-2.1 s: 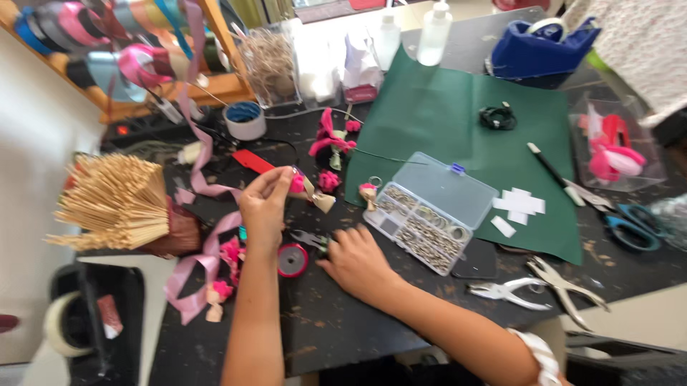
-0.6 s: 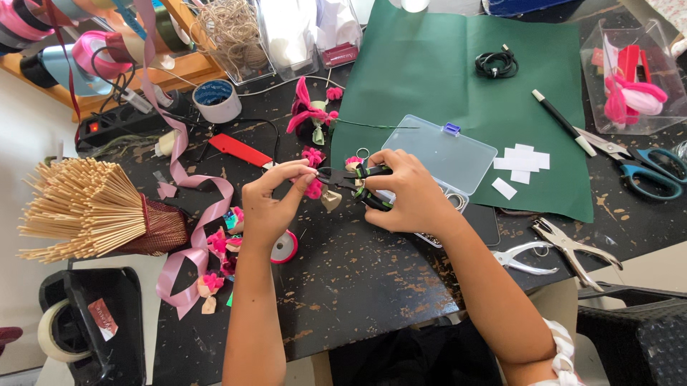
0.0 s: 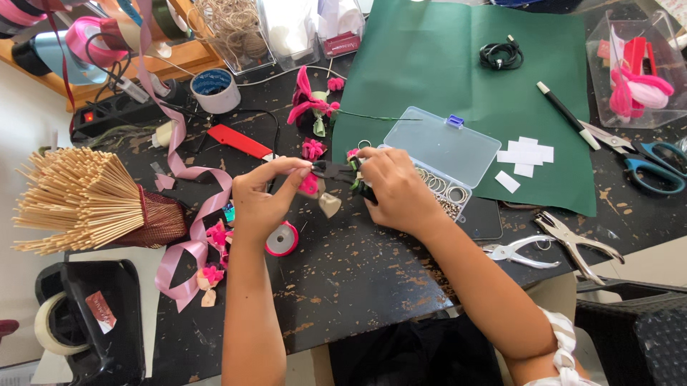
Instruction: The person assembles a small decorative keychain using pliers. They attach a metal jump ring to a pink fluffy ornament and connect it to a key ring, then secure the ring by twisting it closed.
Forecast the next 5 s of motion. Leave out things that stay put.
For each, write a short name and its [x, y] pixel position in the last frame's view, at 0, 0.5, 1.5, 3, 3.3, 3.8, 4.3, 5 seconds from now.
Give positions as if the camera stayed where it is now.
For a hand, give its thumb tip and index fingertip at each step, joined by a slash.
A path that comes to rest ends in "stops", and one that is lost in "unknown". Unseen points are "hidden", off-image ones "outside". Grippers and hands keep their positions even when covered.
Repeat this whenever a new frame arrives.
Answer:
black and green pliers: [352, 175] [370, 175] [369, 177] [379, 169] [373, 164] [374, 172] [371, 179] [369, 168]
pink fluffy mini bouquet ornament: [316, 190] [336, 192] [335, 193] [353, 184] [346, 181] [338, 185] [330, 186] [332, 184]
left hand: [310, 169]/[310, 165] [331, 172]/[331, 168] [328, 172]/[330, 170] [341, 168]/[339, 162] [335, 164]/[332, 160] [332, 161]/[330, 155] [320, 158]/[320, 156] [320, 161]/[319, 156]
right hand: [370, 189]/[365, 178] [393, 193]/[378, 163] [387, 194]/[382, 177] [399, 192]/[381, 155] [399, 183]/[380, 150] [386, 189]/[404, 180] [376, 193]/[387, 200] [376, 191]/[392, 188]

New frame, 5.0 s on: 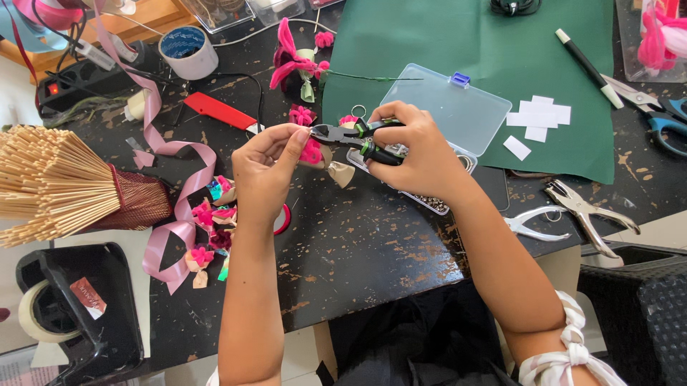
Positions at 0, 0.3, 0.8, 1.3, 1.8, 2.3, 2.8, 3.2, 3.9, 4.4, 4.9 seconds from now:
black and green pliers: [362, 138] [360, 135] [364, 136] [373, 134] [369, 133] [369, 143] [383, 143] [387, 146] [386, 147] [385, 147] [377, 144]
pink fluffy mini bouquet ornament: [321, 158] [323, 155] [329, 156] [336, 158] [334, 159] [335, 164] [354, 168] [356, 169] [354, 170] [352, 169] [345, 167]
left hand: [305, 132]/[304, 127] [305, 130]/[304, 125] [308, 134]/[309, 130] [315, 140]/[318, 137] [311, 140]/[319, 138] [318, 143]/[323, 143] [345, 149]/[346, 152] [348, 150]/[349, 152] [344, 151]/[344, 153] [342, 150]/[341, 147] [333, 144]/[335, 147]
right hand: [370, 164]/[388, 160] [366, 161]/[385, 158] [367, 154]/[383, 150] [373, 134]/[391, 143] [377, 134]/[388, 138] [375, 136]/[393, 134] [396, 141]/[383, 115] [400, 152]/[388, 123] [394, 154]/[387, 126] [391, 155]/[386, 130] [394, 159]/[376, 130]

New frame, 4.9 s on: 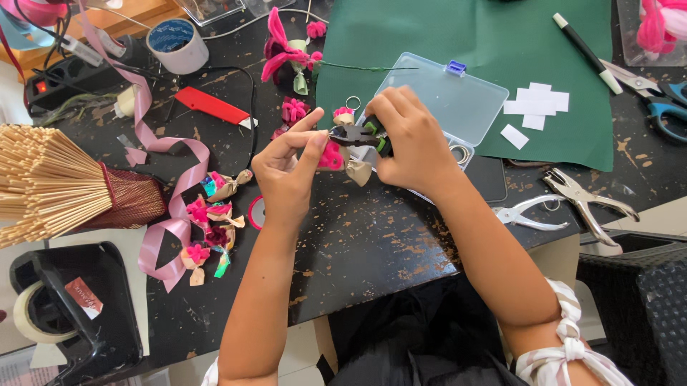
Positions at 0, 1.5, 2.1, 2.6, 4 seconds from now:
black and green pliers: [371, 135] [320, 201] [339, 209] stops
pink fluffy mini bouquet ornament: [339, 160] [300, 152] [310, 138] [343, 162] [356, 158]
left hand: [327, 136]/[328, 139] [290, 121]/[273, 99] [289, 120]/[279, 103] [336, 139]/[324, 115] [346, 146]/[344, 131]
right hand: [390, 150]/[370, 121] [318, 219]/[332, 197] [363, 150]/[365, 153] [342, 146]/[343, 139] [351, 136]/[355, 130]

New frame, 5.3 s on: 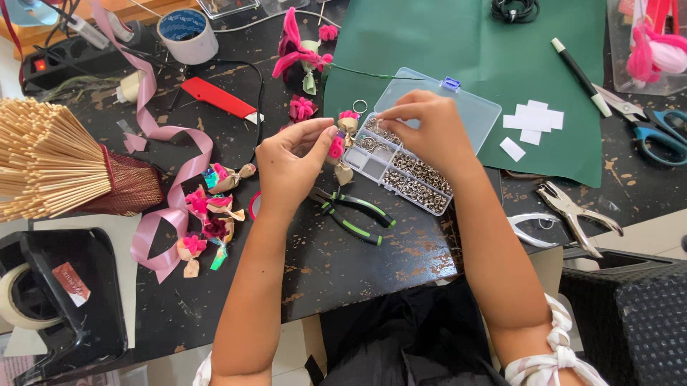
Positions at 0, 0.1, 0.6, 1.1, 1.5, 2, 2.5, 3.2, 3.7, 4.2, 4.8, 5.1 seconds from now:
pink fluffy mini bouquet ornament: [338, 153] [338, 157] [350, 166] [368, 180] [340, 159] [338, 160] [343, 166] [351, 174] [350, 175] [328, 159] stops
silver key ring with chain: hidden hidden [388, 127] [351, 125] [320, 123] [316, 123] hidden hidden hidden hidden hidden hidden
left hand: [335, 129]/[333, 121] [333, 130]/[333, 125] [351, 141]/[349, 128] [372, 155]/[371, 147] [342, 127]/[340, 123] [338, 123]/[337, 125] [342, 133]/[340, 133] [352, 138]/[352, 142] [350, 140]/[352, 145] [324, 125]/[324, 130] [327, 126]/[327, 130] [329, 128]/[328, 131]
right hand: [385, 125]/[381, 121] [384, 123]/[381, 116] [388, 116]/[386, 111] [360, 145]/[361, 119] [385, 147]/[383, 143] [378, 145]/[382, 147] [376, 124]/[375, 114] [357, 142]/[356, 135] [369, 136]/[365, 130] [390, 134]/[382, 133] [391, 147]/[389, 151] [385, 152]/[375, 148]

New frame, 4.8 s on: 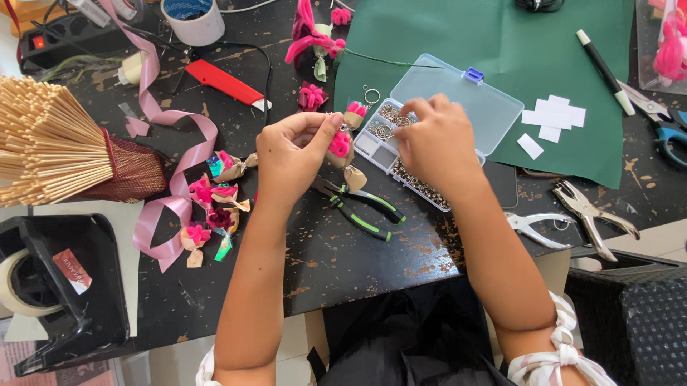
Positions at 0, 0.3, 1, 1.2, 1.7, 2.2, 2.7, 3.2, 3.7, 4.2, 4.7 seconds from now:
pink fluffy mini bouquet ornament: [341, 152] [343, 154] [347, 157] [353, 157] [350, 155] [360, 162] stops
left hand: [340, 117]/[339, 120] [342, 119]/[341, 121] [344, 126]/[344, 125] [346, 127]/[343, 127] [347, 128]/[344, 127] [358, 134]/[358, 132] [363, 132]/[365, 136] stops
right hand: [403, 140]/[401, 144] [396, 145]/[386, 141] [394, 141]/[394, 141] [396, 130]/[398, 130] [397, 139]/[397, 141] [390, 133]/[394, 133] [376, 131]/[373, 122] [373, 135]/[373, 125] [371, 133]/[373, 123] [370, 134]/[368, 128] [369, 136]/[368, 132]

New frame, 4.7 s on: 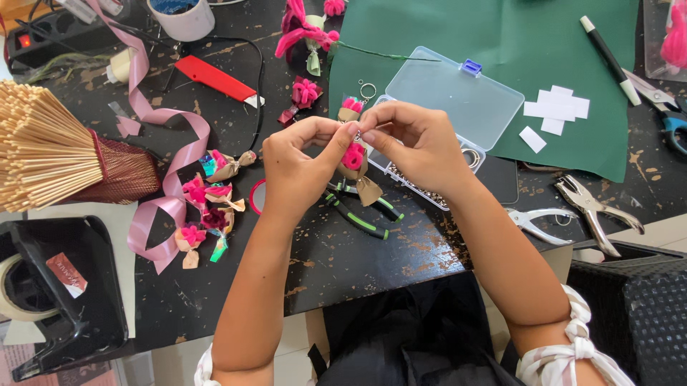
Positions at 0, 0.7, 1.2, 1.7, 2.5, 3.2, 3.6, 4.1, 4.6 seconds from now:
pink fluffy mini bouquet ornament: [355, 165] [355, 164] [354, 159] [363, 159] [368, 164] [371, 163] [368, 165] [370, 171] [363, 177]
small metal jump ring: [359, 133] hidden hidden hidden [372, 146] stops
left hand: [356, 126]/[354, 130] [352, 124]/[352, 129] [361, 124]/[359, 126] [370, 142]/[364, 136] [366, 149]/[363, 148] [369, 149]/[363, 147] [366, 146]/[356, 142] [366, 146]/[359, 137] [364, 144]/[360, 134]
right hand: [362, 133]/[361, 129] [362, 127]/[358, 129] [369, 129]/[358, 139] [364, 143]/[368, 128] [371, 153]/[385, 143] [375, 147]/[379, 147] [373, 143]/[378, 142] [378, 138]/[379, 146] [377, 143]/[374, 150]

